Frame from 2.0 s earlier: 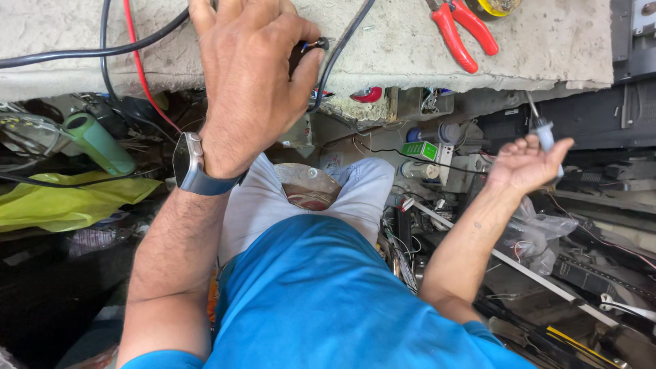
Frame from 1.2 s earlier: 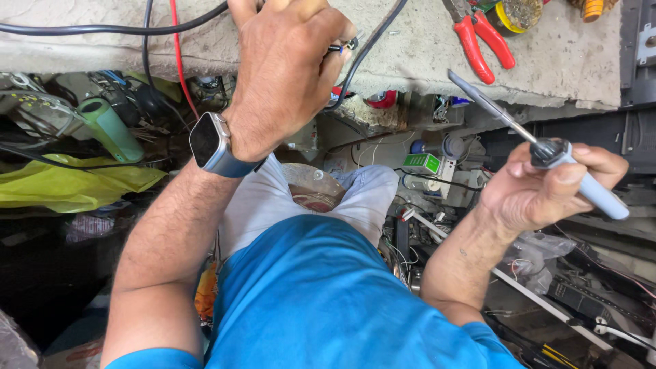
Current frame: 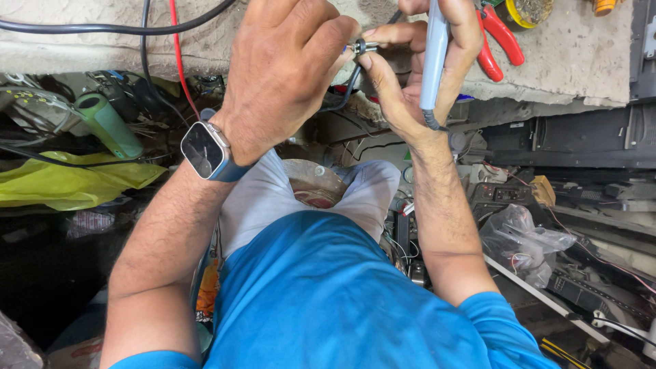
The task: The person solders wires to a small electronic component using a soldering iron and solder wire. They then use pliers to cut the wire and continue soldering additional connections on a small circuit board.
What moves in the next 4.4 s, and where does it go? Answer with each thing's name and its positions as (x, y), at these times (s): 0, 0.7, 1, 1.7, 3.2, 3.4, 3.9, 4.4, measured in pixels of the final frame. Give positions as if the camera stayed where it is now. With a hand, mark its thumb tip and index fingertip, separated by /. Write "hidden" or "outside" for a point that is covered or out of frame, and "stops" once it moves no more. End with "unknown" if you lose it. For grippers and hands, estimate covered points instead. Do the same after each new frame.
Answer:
light blue soldering iron: (438, 31) (433, 46) (432, 55) (422, 28) outside outside outside outside
black cable with small pronged connector: (360, 47) (355, 70) (356, 71) (350, 55) (359, 14) (357, 16) (367, 21) (369, 11)
left hand: (331, 64)/(345, 34) (328, 81)/(332, 74) (334, 90)/(334, 84) (316, 79)/(323, 58) (335, 33)/(324, 15) (332, 33)/(323, 16) (329, 47)/(340, 21) (364, 35)/outside
right hand: (360, 56)/(441, 1) (367, 54)/(440, 15) (368, 56)/(440, 18) (343, 67)/outside (366, 28)/outside (363, 25)/outside (370, 44)/outside (366, 36)/outside

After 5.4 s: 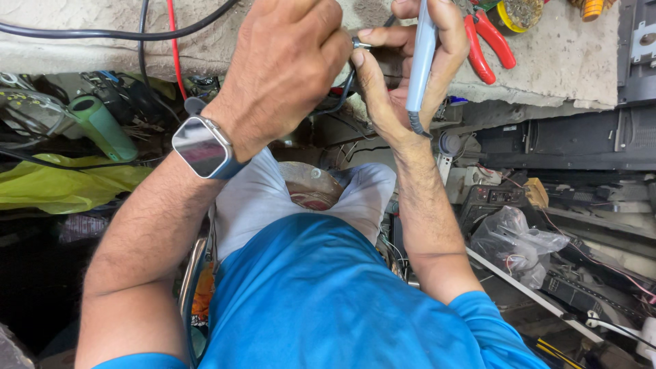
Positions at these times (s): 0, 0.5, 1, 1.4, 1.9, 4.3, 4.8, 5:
light blue soldering iron: (426, 31) (415, 27) (402, 26) (414, 46) (486, 129) (456, 152) (461, 155) (466, 160)
black cable with small pronged connector: (356, 44) (342, 36) (336, 32) (345, 52) (326, 56) hidden hidden hidden
left hand: (324, 67)/(324, 50) (317, 51)/(308, 47) (316, 46)/(313, 35) (326, 53)/(344, 39) (309, 52)/(318, 38) unknown
right hand: (354, 53)/(432, 8) (353, 44)/(415, 1) (348, 35)/outside (358, 49)/(426, 14) (499, 146)/(514, 125) (459, 166)/(486, 147) (467, 170)/(494, 151) (469, 174)/(494, 155)

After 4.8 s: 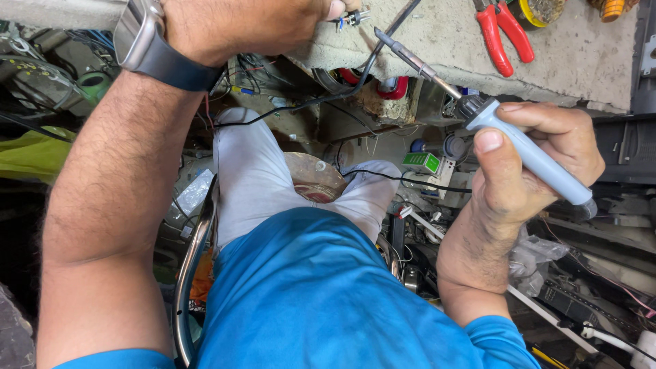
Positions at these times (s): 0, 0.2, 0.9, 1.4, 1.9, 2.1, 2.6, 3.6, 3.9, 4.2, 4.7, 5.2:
light blue soldering iron: (486, 116) (490, 122) (464, 113) (438, 114) (437, 116) (436, 111) (429, 119) (454, 87) (467, 78) (442, 91) (452, 85) (431, 21)
black cable with small pronged connector: hidden hidden (355, 18) (351, 16) (349, 20) (347, 19) (348, 20) (346, 21) (349, 20) (345, 15) (346, 1) (355, 3)
right hand: (492, 130)/(522, 113) (494, 135)/(522, 118) (458, 126)/(490, 110) (428, 130)/(451, 117) (429, 133)/(452, 120) (427, 127)/(450, 118) (417, 135)/(437, 121) (464, 107)/(485, 93) (474, 93)/(493, 78) (437, 111)/(456, 100) (451, 106)/(470, 92) (391, 14)/outside

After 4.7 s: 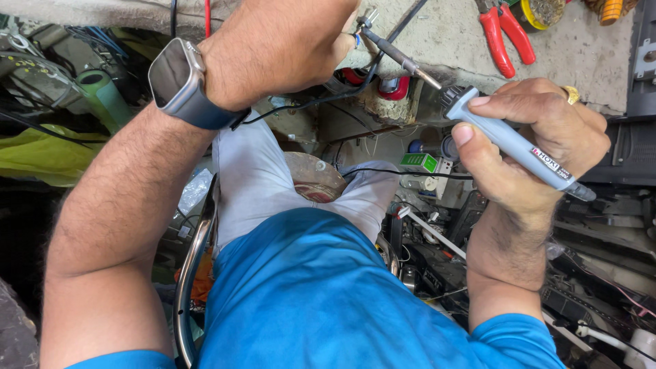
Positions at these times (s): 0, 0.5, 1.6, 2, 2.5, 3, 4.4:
light blue soldering iron: (465, 106) (445, 43) (445, 5) (451, 9) (495, 103) (456, 113) (453, 103)
black cable with small pronged connector: (364, 23) (375, 30) (399, 29) (406, 22) (385, 8) outside (373, 8)
left hand: (333, 41)/(340, 15) (340, 42)/(362, 7) (358, 33)/(377, 12) (384, 25)/(361, 24) (350, 27)/(338, 26) (341, 24)/(339, 10) (347, 37)/(342, 25)
right hand: (464, 125)/(482, 112) (407, 35)/outside (392, 37)/outside (398, 29)/(457, 2) (490, 121)/(525, 103) (454, 123)/(479, 113) (448, 110)/(473, 98)

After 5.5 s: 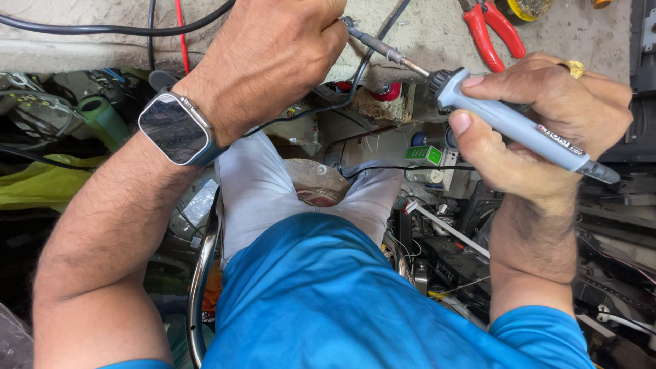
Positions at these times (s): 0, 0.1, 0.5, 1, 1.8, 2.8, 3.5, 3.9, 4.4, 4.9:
light blue soldering iron: (456, 89) (457, 89) (455, 85) (460, 74) (454, 40) (445, 67) (427, 73) (438, 88) (431, 128) (459, 84)
black cable with small pronged connector: (347, 23) (348, 21) (347, 21) (345, 22) (346, 35) (350, 31) (341, 30) (347, 34) (348, 43) (342, 55)
left hand: (321, 49)/(312, 40) (321, 48)/(315, 39) (314, 46)/(313, 34) (310, 45)/(313, 33) (311, 57)/(316, 51) (311, 52)/(314, 44) (306, 56)/(308, 49) (315, 66)/(320, 57) (305, 65)/(309, 56) (300, 74)/(296, 72)
right hand: (466, 112)/(482, 89) (468, 114)/(482, 87) (468, 113)/(480, 85) (475, 104)/(484, 74) (477, 85)/(467, 55) (464, 90)/(453, 65) (435, 78)/(449, 72) (446, 99)/(449, 81) (419, 131)/(434, 119) (422, 62)/(438, 33)

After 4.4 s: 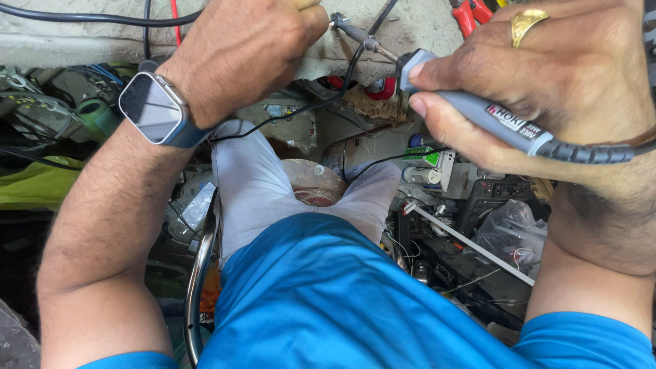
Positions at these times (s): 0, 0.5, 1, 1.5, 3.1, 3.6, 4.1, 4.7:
light blue soldering iron: (418, 73) (450, 50) (401, 8) outside (611, 214) (554, 151) (541, 92) (541, 92)
black cable with small pronged connector: (336, 19) (330, 32) (337, 23) outside (329, 9) (307, 15) outside outside
left hand: (292, 43)/(297, 33) (288, 53)/(284, 50) (303, 37)/(302, 32) (282, 11)/(287, 9) (285, 18)/(273, 15) (275, 32)/(254, 38) outside outside
right hand: (409, 94)/(423, 79) (413, 35)/(428, 3) (349, 25)/outside (341, 6)/outside (639, 232)/(605, 213) (586, 154)/(544, 149) (489, 76)/(493, 76) outside

